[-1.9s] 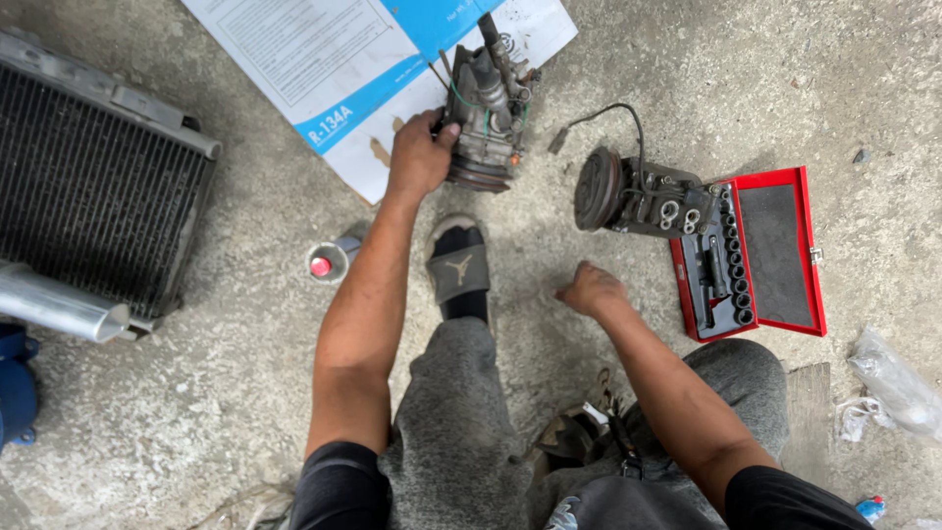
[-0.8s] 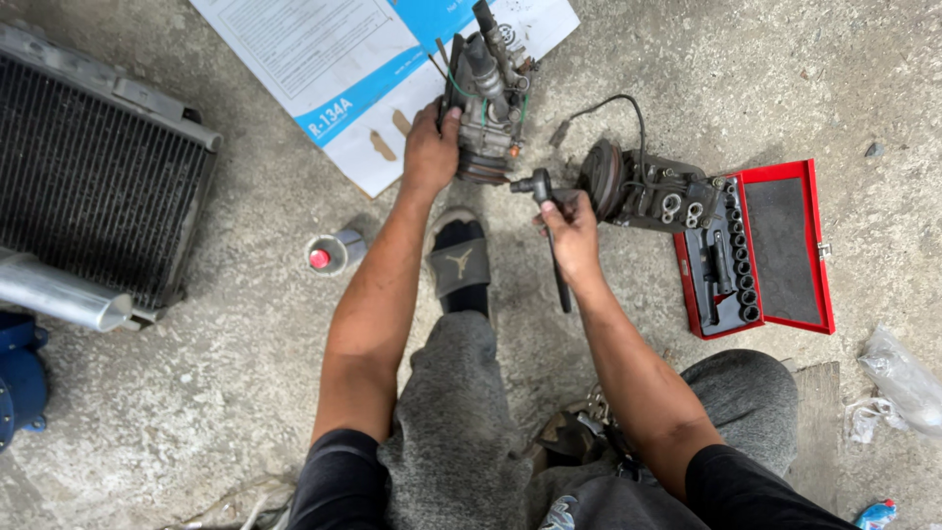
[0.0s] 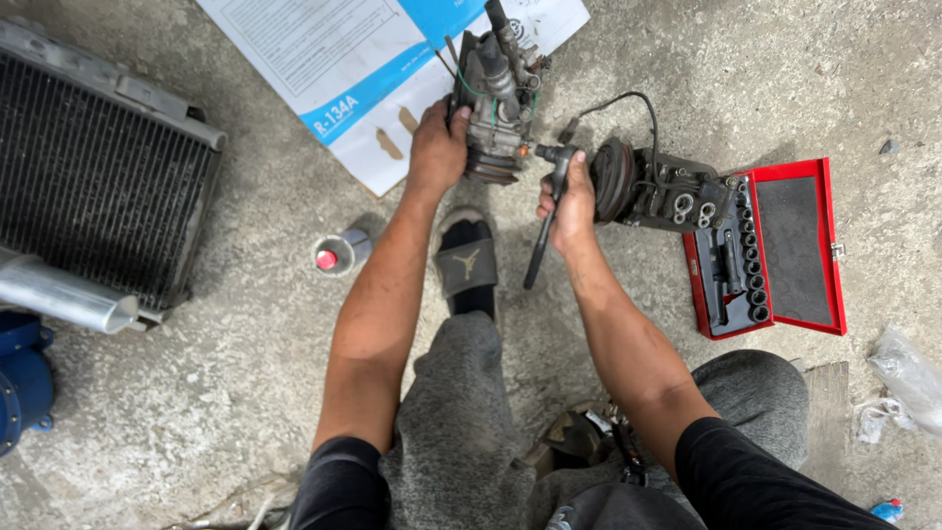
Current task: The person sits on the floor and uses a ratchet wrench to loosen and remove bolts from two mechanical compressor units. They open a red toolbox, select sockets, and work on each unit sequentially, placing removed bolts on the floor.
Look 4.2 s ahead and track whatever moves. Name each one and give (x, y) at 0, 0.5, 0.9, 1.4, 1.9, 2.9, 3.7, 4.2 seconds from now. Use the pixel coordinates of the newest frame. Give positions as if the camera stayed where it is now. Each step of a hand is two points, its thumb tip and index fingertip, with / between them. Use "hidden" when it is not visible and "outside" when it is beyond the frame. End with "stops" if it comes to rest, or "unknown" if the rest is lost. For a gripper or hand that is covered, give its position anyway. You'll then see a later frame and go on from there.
ratchet wrench with socket: (549, 215) (545, 209) (533, 198) (549, 214) (551, 228) (556, 180) (548, 202) (537, 213)
left hand: (465, 105)/(453, 95) (465, 120)/(444, 88) (379, 206)/(350, 156) (487, 113)/(446, 109) (508, 125)/(458, 122) (505, 110)/(448, 79) (510, 126)/(461, 90) (512, 130)/(459, 89)
right hand: (583, 153)/(558, 166) (579, 124)/(531, 145) (543, 113)/(526, 120) (556, 127)/(536, 148) (560, 138)/(549, 153) (538, 125)/(533, 146) (542, 119)/(539, 144) (550, 117)/(561, 126)

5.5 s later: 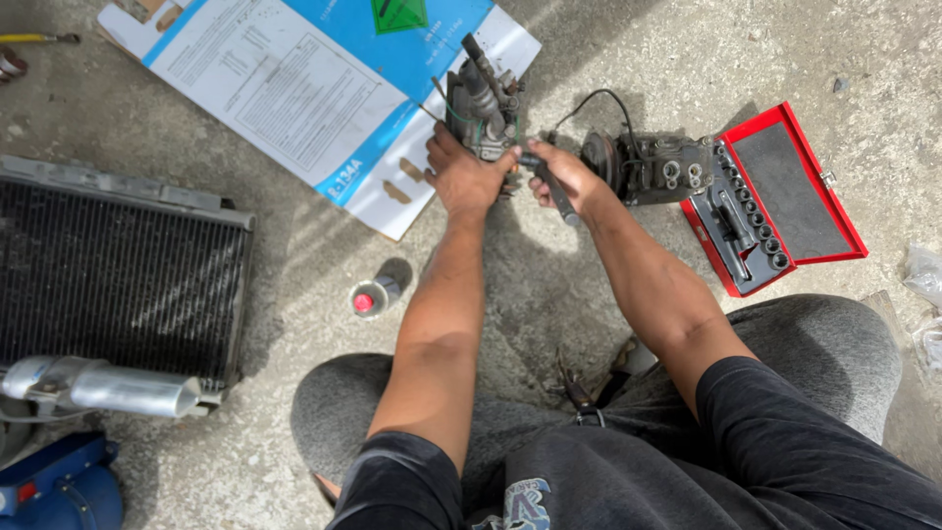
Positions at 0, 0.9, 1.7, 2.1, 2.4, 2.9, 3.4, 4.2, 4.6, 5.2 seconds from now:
ratchet wrench with socket: (553, 184) (547, 200) (542, 211) (541, 213) (550, 178) (538, 214) (531, 214) (536, 215) (535, 214) (554, 193)
left hand: (518, 155)/(433, 124) (521, 154)/(437, 122) (522, 157)/(439, 118) (523, 159)/(441, 117) (521, 158)/(439, 115) (521, 158)/(439, 114) (521, 155)/(439, 110) stops
right hand: (527, 144)/(518, 158) (536, 140)/(531, 164) (537, 135)/(531, 154) (537, 134)/(532, 153) (532, 139)/(523, 168) (536, 134)/(535, 147) (542, 129)/(537, 137) (541, 127)/(533, 138) (539, 129)/(533, 148) (539, 136)/(527, 156)

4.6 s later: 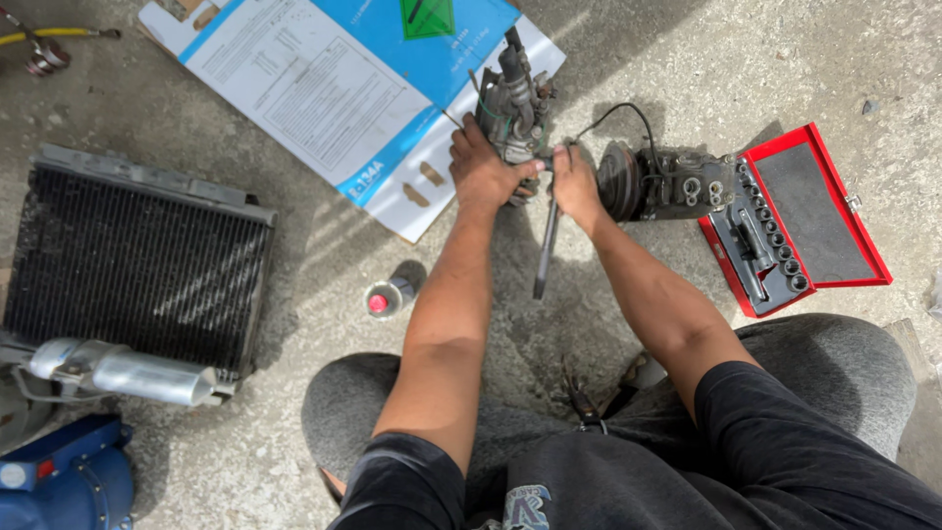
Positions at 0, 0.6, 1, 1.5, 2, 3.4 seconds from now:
ratchet wrench with socket: (552, 224) (572, 204) (560, 213) (547, 219) (564, 223) (556, 223)

